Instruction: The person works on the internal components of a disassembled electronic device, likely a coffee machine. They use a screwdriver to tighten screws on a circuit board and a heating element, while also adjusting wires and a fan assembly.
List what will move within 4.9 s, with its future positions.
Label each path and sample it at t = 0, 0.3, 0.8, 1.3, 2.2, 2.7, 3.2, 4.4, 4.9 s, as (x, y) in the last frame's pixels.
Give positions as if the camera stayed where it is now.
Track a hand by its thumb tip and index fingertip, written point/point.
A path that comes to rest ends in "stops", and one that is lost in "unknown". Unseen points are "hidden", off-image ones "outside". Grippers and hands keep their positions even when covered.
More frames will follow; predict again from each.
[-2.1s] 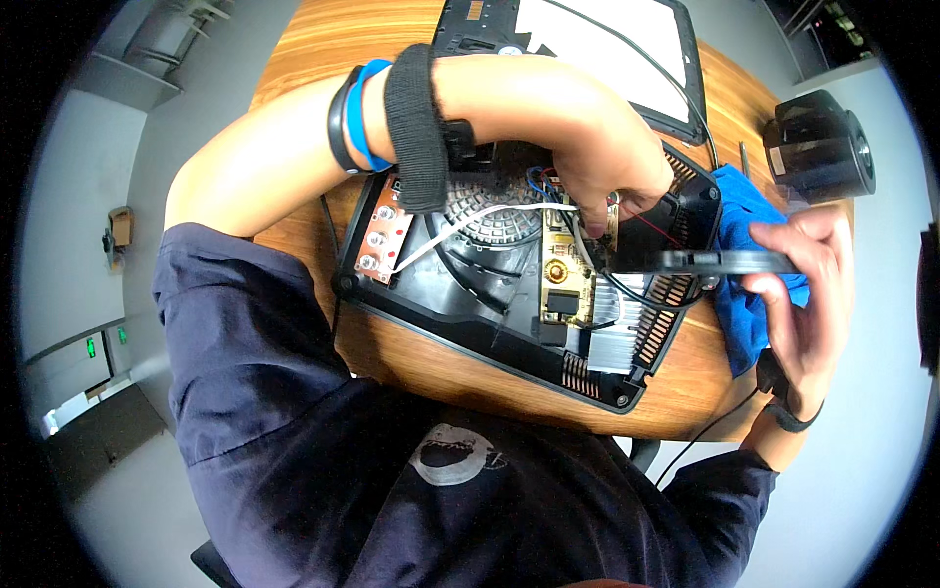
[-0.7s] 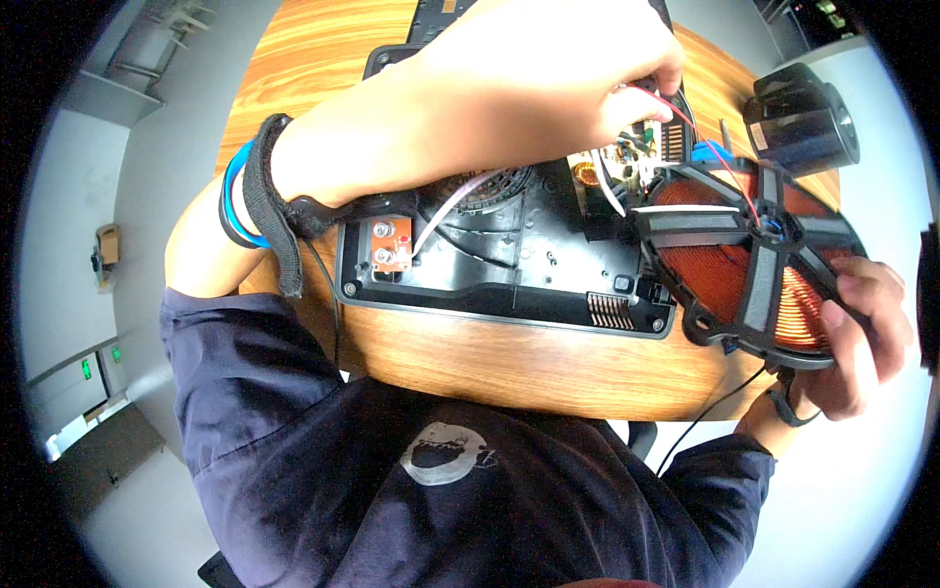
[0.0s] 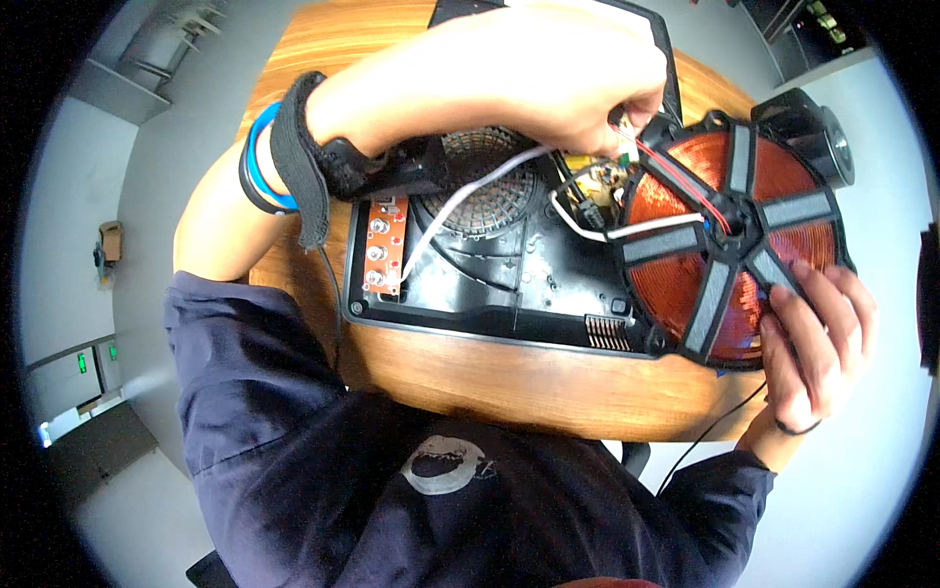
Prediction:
round copper induction coil: (733, 235) (725, 257) (710, 254) (696, 243) (708, 249) (699, 257) (722, 225) (678, 177) (679, 191)
main circuit board with heat sink: (599, 173) (623, 163) (578, 165) (578, 165) (548, 199) (541, 198) (556, 147) (573, 92) (575, 90)
black cooling fan: hidden hidden (501, 51) (490, 35) (486, 156) stops
left hand: (626, 132)/(618, 110) (652, 155)/(657, 117) (502, 72)/(525, 58) (470, 29)/(483, 6) (638, 172)/(647, 163) (579, 191)/(579, 165) (610, 105)/(584, 100) (575, 32)/(552, 58) (570, 33)/(552, 53)
right hand: (752, 321)/(765, 324) (747, 343)/(757, 354) (736, 334)/(749, 339) (735, 322)/(751, 339) (745, 337)/(762, 342) (731, 347)/(741, 365) (740, 321)/(731, 382) (720, 173)/(731, 146) (705, 216)/(718, 190)

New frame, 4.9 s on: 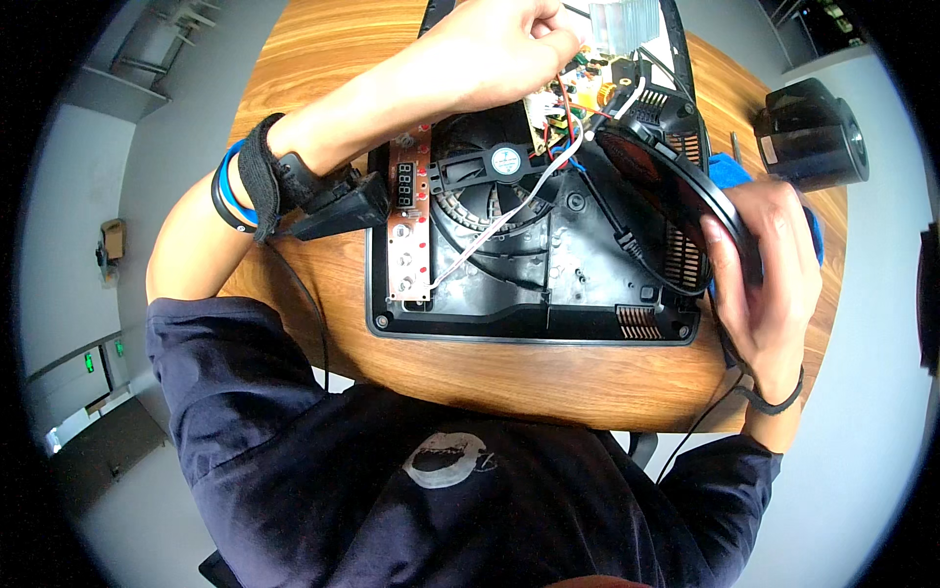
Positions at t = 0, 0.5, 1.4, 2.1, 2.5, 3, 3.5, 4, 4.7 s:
round copper induction coil: (683, 198) (688, 201) (675, 213) (667, 226) (663, 224) (684, 232) (687, 242) (639, 79) (529, 42)
main circuit board with heat sink: (585, 85) (586, 92) (584, 84) (590, 90) (589, 89) (579, 102) (576, 144) (579, 166) (583, 153)
left hand: (585, 39)/(566, 55) (583, 48)/(565, 63) (580, 34)/(588, 34) (593, 48)/(585, 52) (593, 49)/(574, 59) (588, 68)/(571, 72) (616, 81)/(589, 125) (584, 20)/(595, 73) (455, 13)/(487, 32)
right hand: (705, 222)/(719, 201) (722, 213)/(742, 186) (686, 294)/(672, 253) (697, 303)/(694, 251) (694, 306)/(681, 255) (698, 295)/(670, 268) (726, 269)/(727, 201) (665, 34)/outside (679, 155)/(672, 89)

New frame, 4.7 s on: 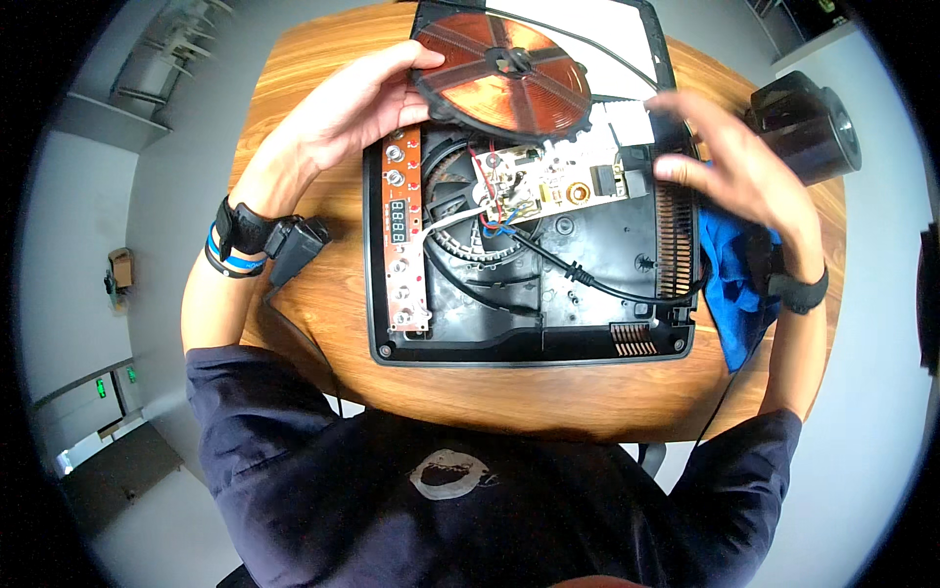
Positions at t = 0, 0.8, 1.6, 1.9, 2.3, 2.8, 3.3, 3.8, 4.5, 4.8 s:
round copper induction coil: (502, 71) (492, 92) (494, 218) (500, 206) (509, 222) (552, 191) (614, 211) (629, 214) (639, 209) (630, 207)
main circuit board with heat sink: (566, 176) (544, 189) (595, 240) (606, 245) (623, 232) (625, 290) stops
black cooling fan: (485, 166) (485, 166) hidden hidden hidden hidden (503, 183) (512, 185) (493, 173) (494, 174)
left hand: (425, 49)/(460, 63) (422, 92)/(442, 80) (446, 219)/(476, 177) (436, 195)/(443, 151) (440, 213)/(464, 112) (485, 198)/(516, 95) (501, 175)/(539, 127) (474, 212)/(498, 164) (466, 204)/(472, 158) (451, 184)/(467, 142)
right hand: (661, 171)/(651, 102) (630, 180)/(588, 98) (642, 196)/(559, 136) (640, 192)/(572, 138) (635, 170)/(571, 136) (650, 181)/(614, 115) (681, 183)/(652, 140) (695, 194)/(681, 155) (713, 207)/(709, 164) (718, 191)/(715, 150)

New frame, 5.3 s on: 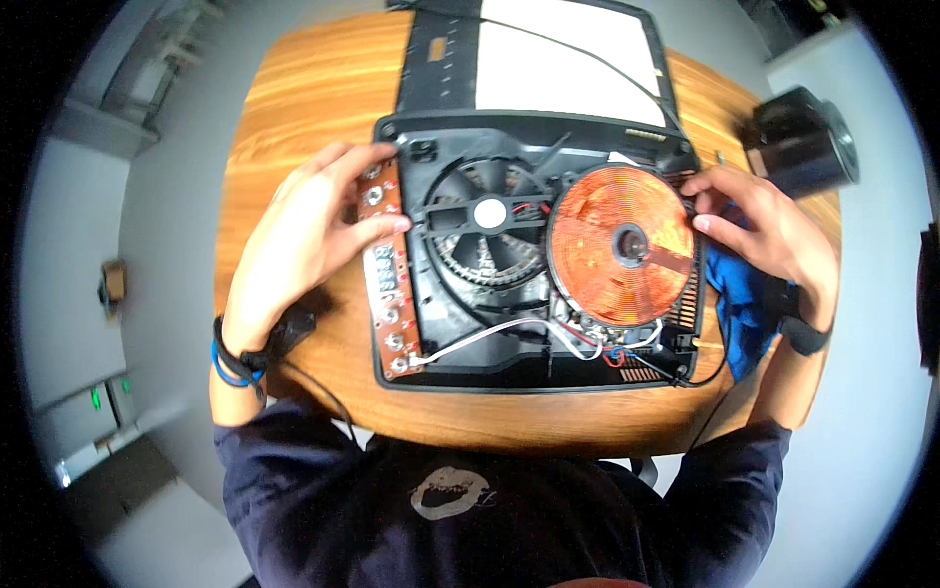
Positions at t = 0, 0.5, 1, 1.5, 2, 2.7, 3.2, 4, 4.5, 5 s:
orange control board with display: (388, 265) (407, 256) (402, 258) (401, 261) (396, 262) (391, 266) stops
blue cloth: (743, 306) (743, 306) (747, 280) (758, 285) (759, 288) (737, 306) (742, 310) (735, 316) (743, 300) (743, 300)
left hand: (396, 223)/(387, 153) (386, 222)/(389, 155) (382, 233)/(387, 163) (382, 225)/(385, 162) (380, 224)/(378, 164) (373, 223)/(367, 166) (376, 222)/(380, 157) (370, 220)/(385, 158) (366, 202)/(391, 154) (371, 200)/(394, 155)
right hand: (698, 223)/(693, 194) (749, 205)/(750, 186) (740, 283)/(741, 252) (786, 233)/(786, 222) (805, 261)/(802, 247) (766, 275)/(775, 258) (778, 304)/(776, 270) (771, 331)/(764, 305) (779, 241)/(774, 213) (774, 222)/(773, 208)

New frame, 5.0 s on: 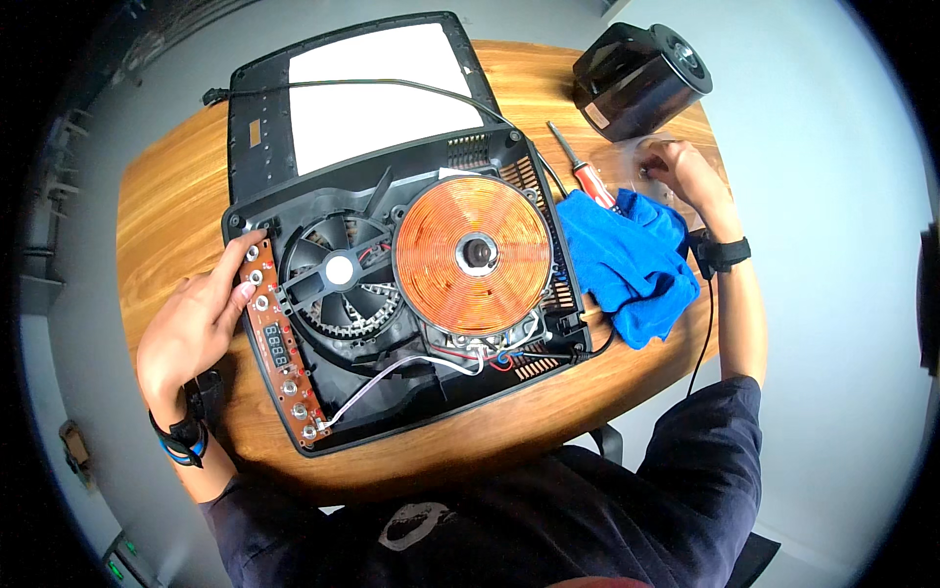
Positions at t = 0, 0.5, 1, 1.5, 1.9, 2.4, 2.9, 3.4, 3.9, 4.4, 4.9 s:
clear plastic screw container: (643, 166) (667, 170) (663, 170) (655, 160) (664, 163) (651, 165) (662, 173) (660, 163) (669, 157) (669, 175) (669, 175)
left hand: (248, 285)/(257, 236) (250, 283)/(257, 235) (247, 286)/(256, 236) (248, 285)/(258, 236) (258, 282)/(258, 232) (255, 292)/(256, 251) (243, 294)/(245, 244) (245, 295)/(246, 245) (259, 297)/(259, 240) (238, 297)/(236, 228) (352, 378)/(404, 291)
right hand: (651, 171)/(646, 158) (673, 176)/(676, 171) (674, 173)/(673, 165) (665, 170)/(663, 161) (671, 172)/(667, 161) (679, 182)/(673, 177) (681, 178)/(681, 175) (663, 173)/(663, 159) (673, 165)/(675, 163) (667, 184)/(670, 187) (606, 253)/(616, 243)

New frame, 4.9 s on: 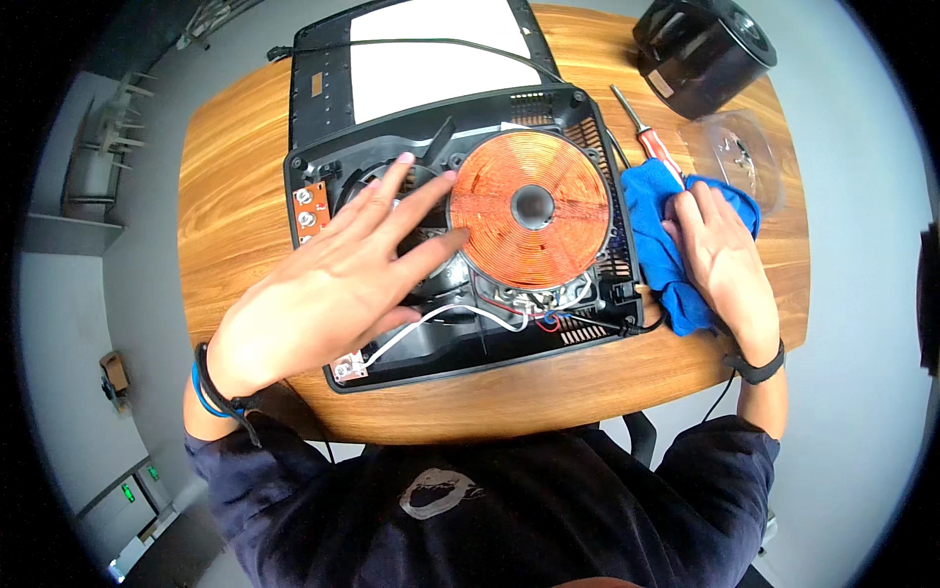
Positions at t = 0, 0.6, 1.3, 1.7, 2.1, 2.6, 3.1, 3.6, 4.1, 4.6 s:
blue cloth: (676, 235) (715, 277) (719, 266) stops
red-handled screwdriver: (651, 141) (651, 141) (651, 141) (651, 141) (651, 141) (683, 132) (574, 113) (502, 177) stops
small metal screw: hidden hidden (578, 197) (552, 214) (452, 198) (340, 189) (364, 159) (374, 175) stops
left hand: (398, 316)/(459, 233) (428, 304)/(497, 228) (566, 202)/(563, 185) (530, 210)/(514, 209) (416, 212)/(397, 210) (330, 198)/(311, 190) (343, 170)/(347, 161) (364, 182)/(344, 173) (363, 189)/(338, 182) (362, 188)/(336, 181)
right hand: (672, 224)/(683, 215) (740, 238)/(741, 229) (593, 206)/(603, 186) (579, 226)/(583, 215) (600, 154)/(611, 120) (684, 126)/(687, 110) (589, 124)/(556, 85) (541, 196)/(488, 149) stops

